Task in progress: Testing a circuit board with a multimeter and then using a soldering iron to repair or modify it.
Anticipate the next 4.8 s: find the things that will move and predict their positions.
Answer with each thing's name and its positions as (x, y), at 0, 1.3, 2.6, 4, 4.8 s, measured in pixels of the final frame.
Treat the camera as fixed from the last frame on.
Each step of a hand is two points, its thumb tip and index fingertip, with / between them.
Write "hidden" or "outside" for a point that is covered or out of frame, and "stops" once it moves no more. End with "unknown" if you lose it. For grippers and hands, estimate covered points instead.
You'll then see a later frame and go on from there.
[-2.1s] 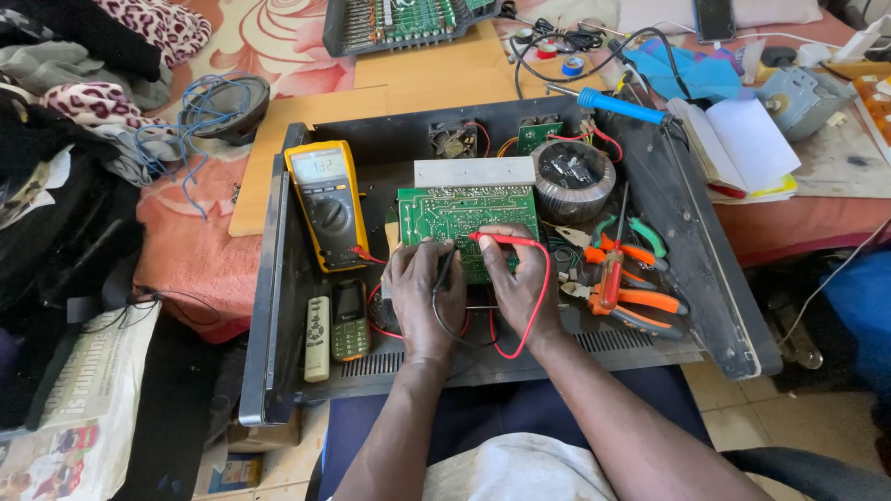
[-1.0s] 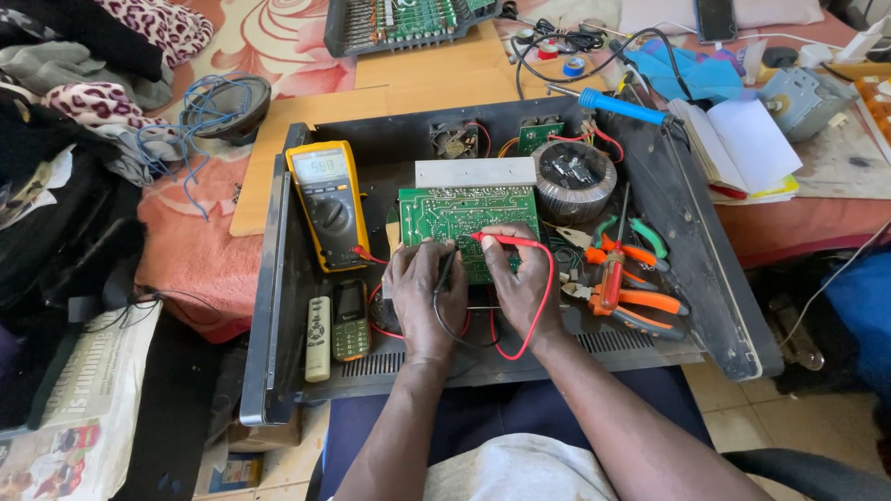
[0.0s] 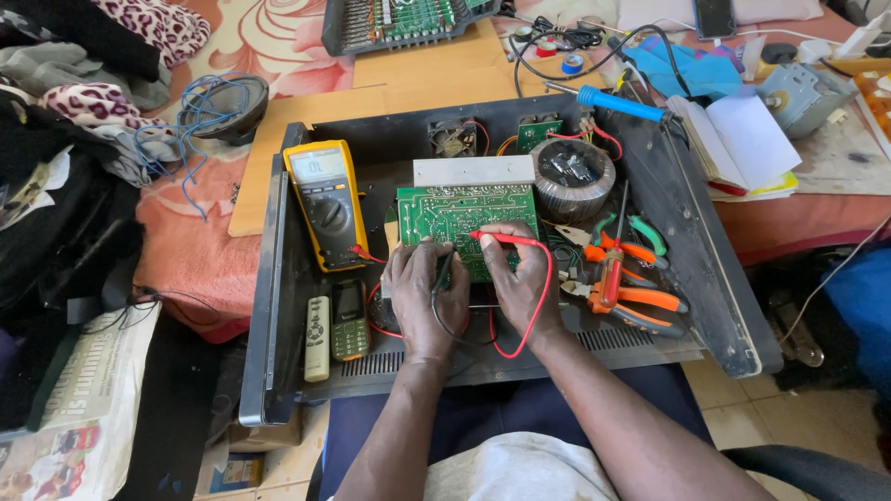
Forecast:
right hand: (486, 237)/(481, 230) (487, 239)/(481, 233) (489, 237)/(484, 231) (496, 238)/(500, 231) (489, 239)/(488, 227)

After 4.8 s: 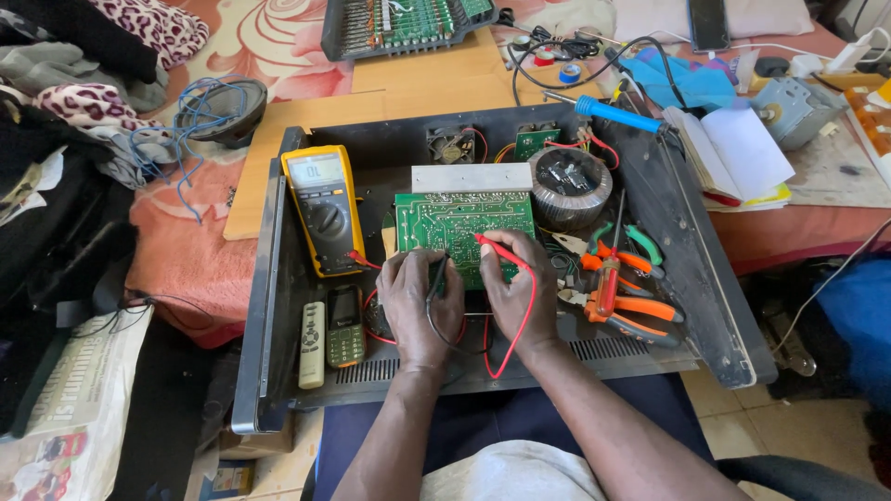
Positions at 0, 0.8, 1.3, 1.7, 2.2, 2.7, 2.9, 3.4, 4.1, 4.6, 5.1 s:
red multimeter probe: (501, 250) (501, 236) (497, 245) (494, 242) (492, 243) (521, 241) (541, 241) (549, 244) (548, 248) (570, 247) (584, 256)
black multimeter probe: (440, 276) (439, 275) (439, 274) (440, 275) (440, 274) (428, 273) (413, 272) (418, 272) (422, 276) (412, 278) (425, 283)
left hand: (445, 265)/(443, 262) (447, 264)/(443, 260) (447, 265)/(443, 260) (448, 264)/(444, 262) (447, 264)/(443, 261) (436, 261)/(433, 257) (420, 257)/(414, 257) (424, 259)/(419, 259) (431, 257)/(438, 245) (418, 256)/(424, 242) (468, 289)/(439, 240)
right hand: (487, 246)/(485, 234) (486, 235)/(483, 229) (480, 241)/(478, 232) (479, 241)/(476, 231) (476, 240)/(472, 230) (507, 239)/(504, 228) (525, 235)/(522, 232) (533, 233)/(528, 232) (531, 231)/(528, 218) (562, 231)/(551, 222) (576, 237)/(549, 234)

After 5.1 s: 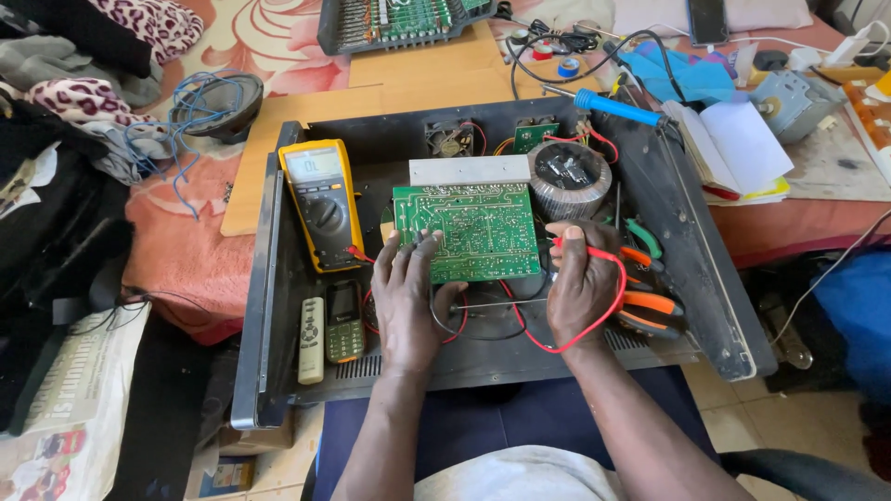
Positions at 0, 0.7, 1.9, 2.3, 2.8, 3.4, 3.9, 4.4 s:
red multimeter probe: (585, 250) (475, 320) (589, 200) (571, 185) (537, 231) (500, 266) stops
black multimeter probe: (425, 278) (394, 270) (399, 272) (384, 234) (442, 261) (423, 284) stops
green circuit board with heatsink: (465, 218) (451, 207) stops
left hand: (468, 284)/(439, 236) (433, 261)/(392, 235) (459, 268)/(400, 231) (464, 273)/(412, 238) (463, 232)/(467, 223) (440, 250)/(458, 268) stops
right hand: (577, 231)/(549, 229) (439, 308)/(434, 286) (569, 191)/(577, 180) (555, 183)/(564, 174) (489, 224)/(507, 207) (459, 263)/(466, 254) stops

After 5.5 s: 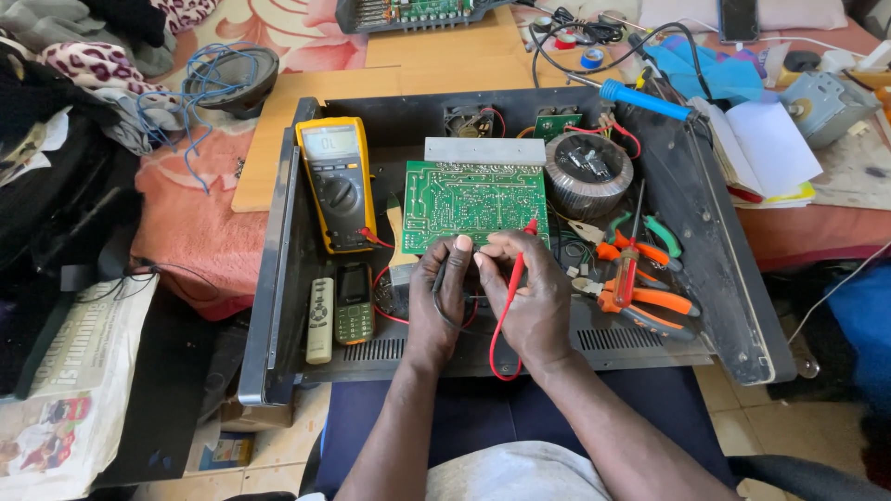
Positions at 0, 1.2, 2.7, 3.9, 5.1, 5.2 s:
red multimeter probe: (522, 256) (534, 250) (533, 254) (508, 258) (490, 268) (492, 265)
black multimeter probe: (441, 271) (452, 273) (451, 267) (477, 240) (458, 250) (457, 248)
left hand: (464, 238)/(481, 262) (481, 246)/(484, 254) (469, 244)/(464, 229) (449, 241)/(453, 230) (437, 239)/(444, 231) (434, 239)/(440, 231)
right hand: (479, 254)/(489, 237) (498, 250)/(507, 230) (497, 247)/(506, 236) (467, 270)/(481, 238) (469, 280)/(469, 263) (474, 279)/(464, 257)

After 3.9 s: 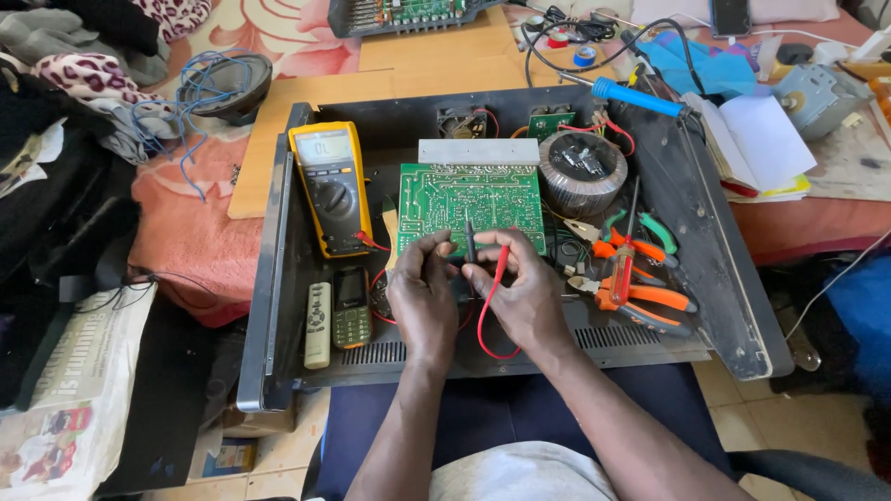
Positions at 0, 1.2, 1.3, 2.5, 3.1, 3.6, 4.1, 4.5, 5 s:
red multimeter probe: (503, 259) (485, 270) (486, 267) (479, 264) (479, 264) (490, 267) (491, 267) (538, 246) (499, 261)
black multimeter probe: (471, 242) (452, 252) (451, 251) (450, 249) (450, 250) (446, 249) (445, 255) (506, 226) (466, 269)
left hand: (443, 243)/(447, 233) (431, 242)/(438, 234) (428, 242)/(433, 234) (435, 241)/(435, 235) (433, 242)/(435, 236) (417, 241)/(419, 232) (413, 239)/(422, 236) (481, 275)/(476, 280) (455, 259)/(464, 234)
right hand: (461, 272)/(476, 240) (464, 282)/(463, 265) (469, 281)/(458, 260) (465, 261)/(459, 240) (466, 260)/(460, 240) (466, 262)/(454, 240) (464, 279)/(462, 258) (506, 253)/(515, 229) (470, 263)/(469, 254)

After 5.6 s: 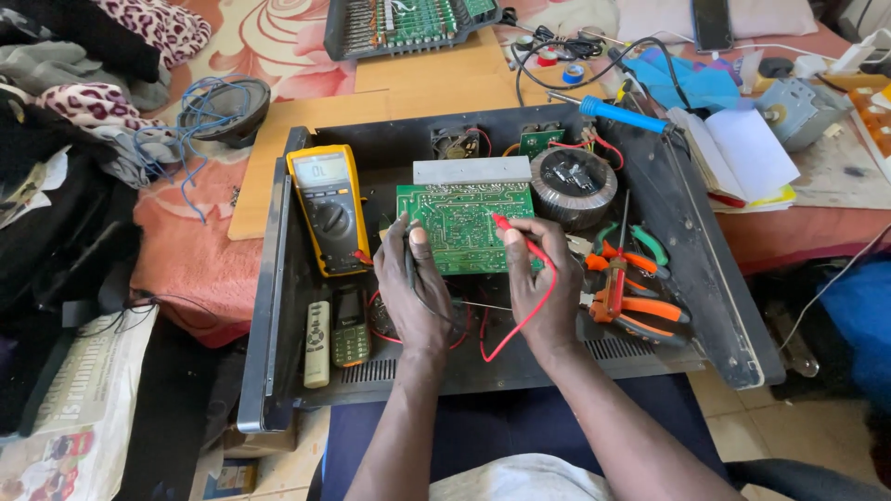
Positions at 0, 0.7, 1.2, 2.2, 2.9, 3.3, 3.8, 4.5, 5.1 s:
red multimeter probe: (522, 239) (474, 201) stops
black multimeter probe: (408, 255) (409, 224) (414, 217) (420, 218) (424, 219) stops
left hand: (417, 227)/(407, 210) (425, 208)/(411, 204) (428, 200)/(419, 193) (431, 203)/(428, 189) stops
right hand: (512, 232)/(510, 222) (467, 203)/(467, 192) (465, 201)/(462, 187) stops

